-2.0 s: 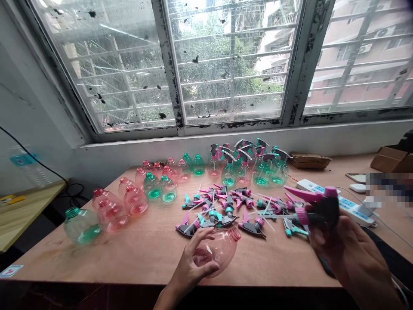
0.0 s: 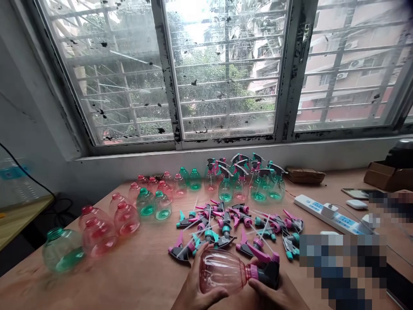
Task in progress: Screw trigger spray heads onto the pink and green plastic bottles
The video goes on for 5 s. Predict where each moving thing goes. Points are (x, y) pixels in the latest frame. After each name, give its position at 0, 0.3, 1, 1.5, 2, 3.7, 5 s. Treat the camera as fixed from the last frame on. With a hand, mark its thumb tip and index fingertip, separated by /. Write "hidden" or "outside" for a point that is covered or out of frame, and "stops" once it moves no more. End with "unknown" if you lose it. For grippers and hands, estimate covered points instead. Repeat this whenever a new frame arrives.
left hand: (225, 291)/(211, 244) (227, 302)/(207, 241) (215, 288)/(206, 240) (218, 299)/(210, 240) (219, 306)/(211, 243) unknown
right hand: (250, 279)/(248, 267) (250, 277)/(250, 268) (249, 276)/(250, 266) (253, 275)/(253, 268) (255, 280)/(257, 270) unknown

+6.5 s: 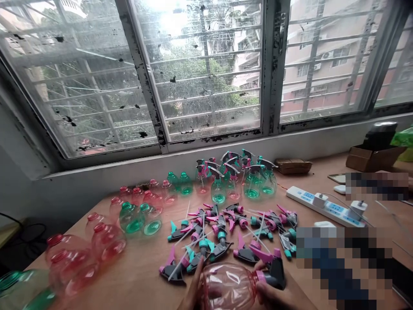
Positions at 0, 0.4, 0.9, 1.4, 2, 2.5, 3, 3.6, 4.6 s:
left hand: (205, 281)/(203, 253) (208, 290)/(209, 253) (203, 286)/(209, 256) (200, 281)/(206, 253) (207, 272)/(213, 251) outside/(212, 255) outside/(209, 257) outside/(202, 255) outside/(209, 263)

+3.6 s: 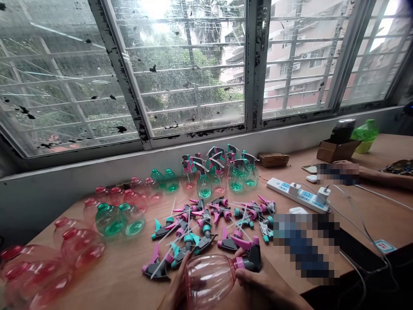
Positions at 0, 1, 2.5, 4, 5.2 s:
left hand: outside/(186, 251) outside/(193, 259) outside/(184, 251) (201, 309)/(185, 249) (198, 309)/(185, 254)

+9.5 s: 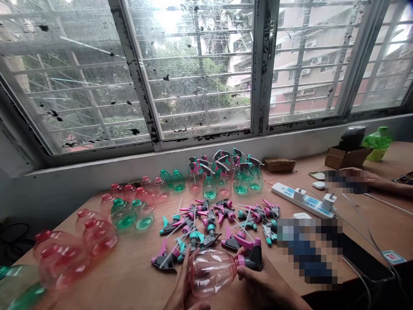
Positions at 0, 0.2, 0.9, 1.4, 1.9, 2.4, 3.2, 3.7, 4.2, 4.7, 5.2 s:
left hand: (204, 300)/(189, 245) (203, 299)/(191, 247) (205, 298)/(192, 244) (205, 299)/(194, 245) (205, 300)/(193, 245) (203, 299)/(193, 247) stops
right hand: (237, 268)/(238, 261) (237, 266)/(238, 260) (238, 263)/(240, 258) (238, 261)/(239, 257) (238, 261)/(240, 257) (238, 261)/(240, 257) (240, 259)/(241, 255) stops

